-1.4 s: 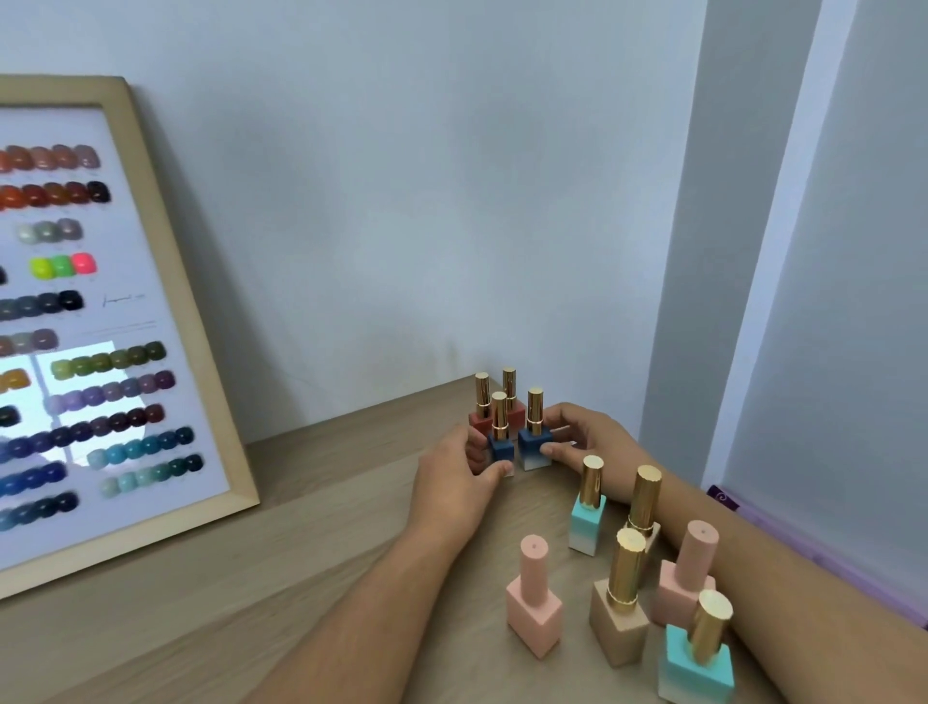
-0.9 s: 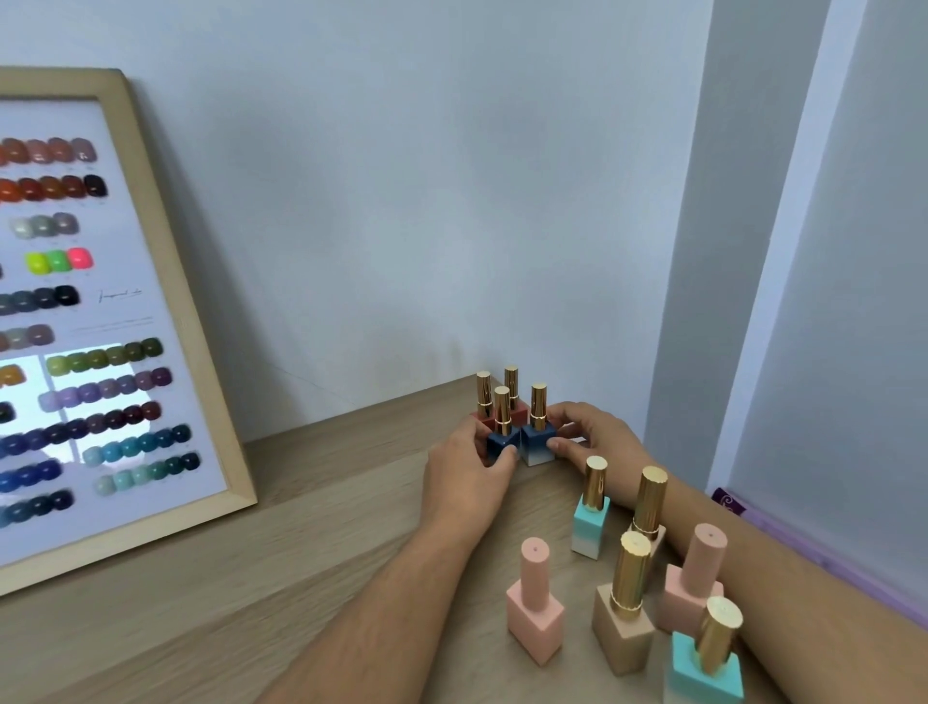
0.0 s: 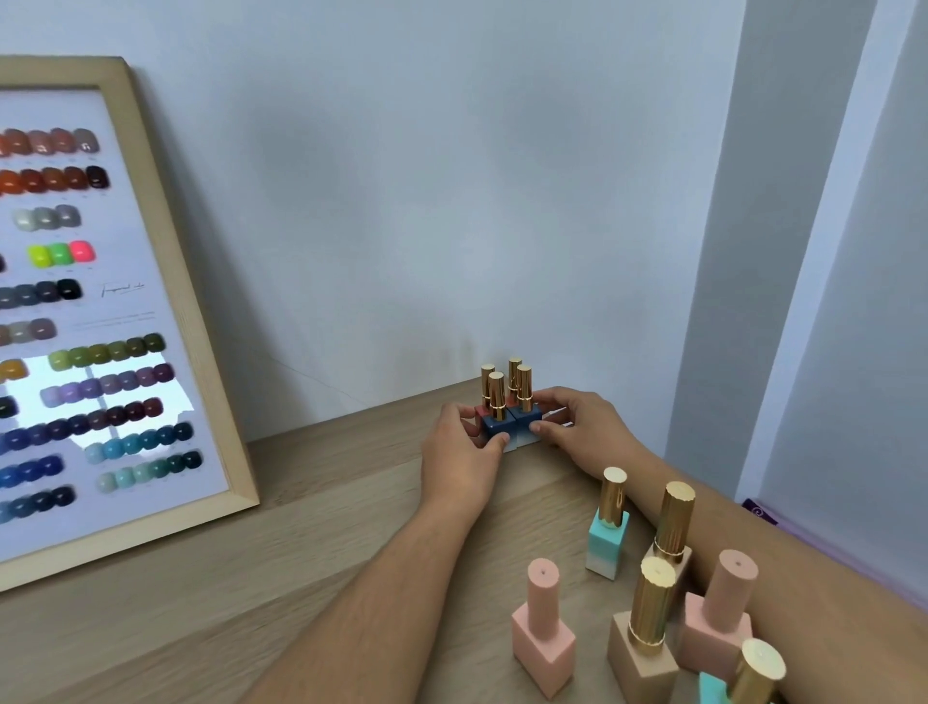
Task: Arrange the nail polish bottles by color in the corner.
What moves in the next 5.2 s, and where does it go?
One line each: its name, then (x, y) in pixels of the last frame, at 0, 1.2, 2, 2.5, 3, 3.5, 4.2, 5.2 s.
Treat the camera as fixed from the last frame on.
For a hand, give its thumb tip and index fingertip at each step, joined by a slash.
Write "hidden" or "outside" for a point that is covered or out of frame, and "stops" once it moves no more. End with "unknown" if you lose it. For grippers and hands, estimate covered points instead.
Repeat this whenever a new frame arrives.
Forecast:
dark blue nail polish bottle: (497, 417) (477, 400) stops
pink nail polish bottle: (544, 636) (544, 636) (523, 595) (499, 457) (506, 430) (503, 426) (494, 409) (485, 394)
pink nail polish bottle: (716, 623) (716, 623) (758, 606) (609, 431) (533, 420) (531, 417) (520, 404) (512, 389)
left hand: (505, 428)/(481, 411) (474, 605)/(508, 550) (518, 620)/(530, 581) (500, 473)/(499, 454) (508, 443)/(501, 428) (508, 434)/(477, 408) (498, 417)/(471, 397) (510, 492)/(496, 458)
right hand: (529, 423)/(526, 389) (730, 523)/(693, 533) (750, 608)/(728, 586) (612, 434)/(606, 421) (537, 424)/(527, 411) (539, 423)/(534, 389) (527, 410)/(514, 384) (649, 436)/(627, 440)

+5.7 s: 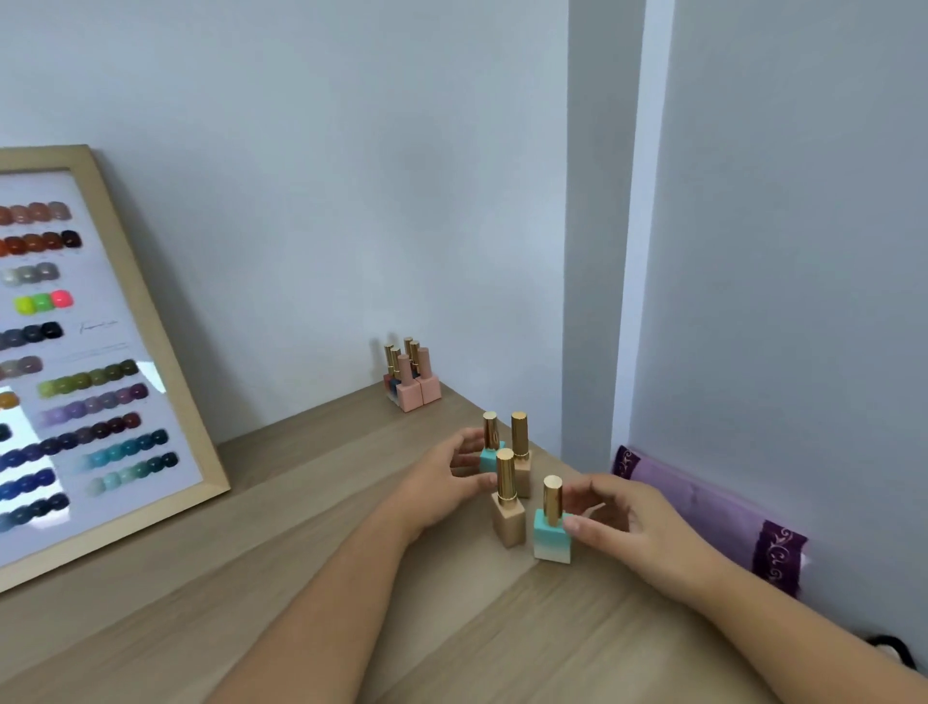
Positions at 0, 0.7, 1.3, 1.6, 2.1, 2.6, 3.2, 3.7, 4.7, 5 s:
turquoise nail polish bottle: (492, 453) (441, 436) (417, 401) (418, 403) (420, 399) (416, 394) (412, 391) (409, 387) stops
turquoise nail polish bottle: (552, 528) (567, 433) (463, 391) (452, 398) (441, 394) (437, 389) (433, 384) (429, 382) (423, 377) (423, 377)
left hand: (495, 479)/(496, 435) (460, 439)/(437, 427) (437, 404)/(410, 400) (439, 411)/(410, 405) (431, 407)/(410, 401) (426, 401)/(403, 395) (420, 396)/(398, 390) (418, 392)/(395, 388) (548, 545)/(497, 483) (540, 519)/(507, 495)
right hand: (558, 521)/(547, 497) (559, 443)/(557, 430) (462, 392)/(462, 380) (451, 400)/(448, 390) (446, 399)/(441, 378) (442, 392)/(438, 367) (436, 389)/(432, 371) (432, 386)/(429, 367) (540, 476)/(510, 440) (520, 489)/(501, 458)

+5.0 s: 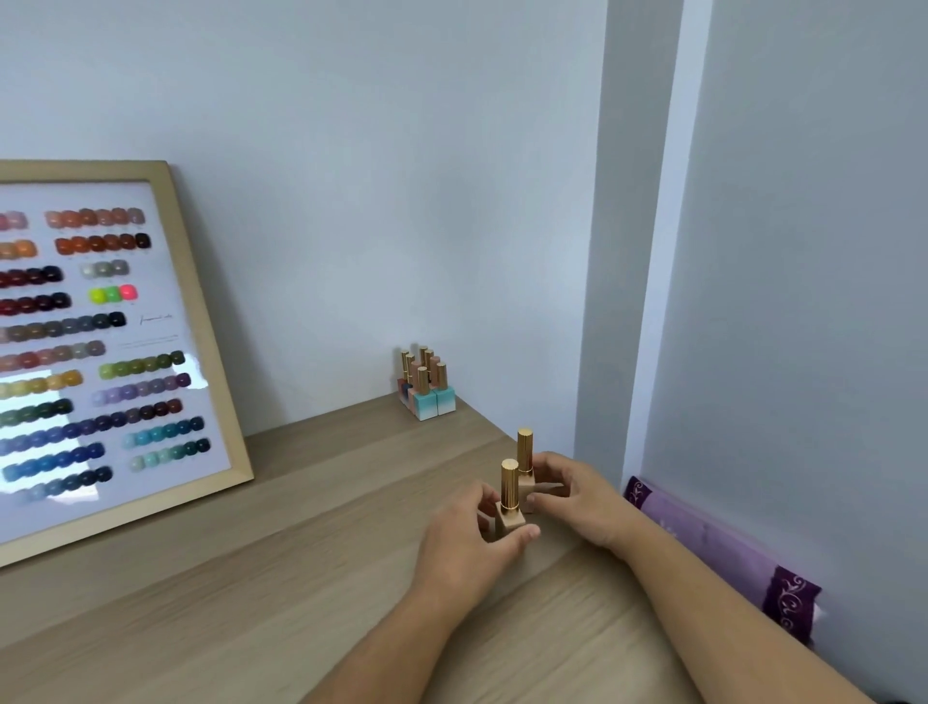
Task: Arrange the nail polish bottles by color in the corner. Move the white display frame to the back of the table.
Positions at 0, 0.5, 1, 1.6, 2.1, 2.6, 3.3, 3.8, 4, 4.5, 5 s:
beige nail polish bottle: (510, 515) (478, 507) (431, 428) (428, 405) (428, 404) (429, 401) (426, 395) (426, 395) (424, 395) (424, 395) hidden
beige nail polish bottle: (526, 480) (529, 481) (473, 415) (452, 399) (448, 400) (448, 396) (444, 390) (443, 390) (441, 389) (441, 389) hidden
left hand: (542, 531)/(511, 505) (494, 522)/(484, 497) (446, 435)/(429, 414) (438, 415)/(422, 399) (435, 415)/(415, 401) (436, 411)/(416, 400) (433, 405)/(413, 395) (431, 405)/(410, 398) (430, 417)/(412, 410) (99, 614)/(67, 597) unknown
right hand: (525, 502)/(509, 470) (516, 502)/(513, 474) (459, 428)/(466, 409) (441, 412)/(454, 391) (450, 412)/(455, 388) (452, 405)/(450, 387) (448, 399)/(445, 382) (450, 396)/(454, 379) (450, 406)/(449, 392) (207, 545)/(198, 536) outside

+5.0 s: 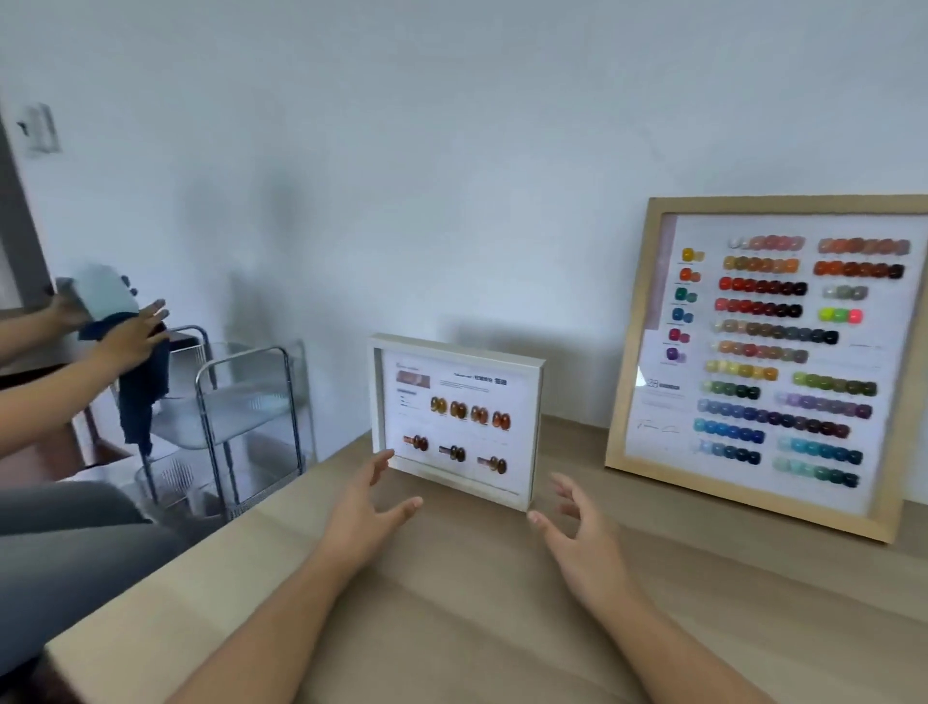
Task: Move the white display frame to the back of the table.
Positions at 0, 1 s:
white display frame: (457, 421) (474, 393)
left hand: (421, 502)/(394, 452) (404, 408)/(397, 390)
right hand: (528, 515)/(545, 474) (532, 432)/(537, 410)

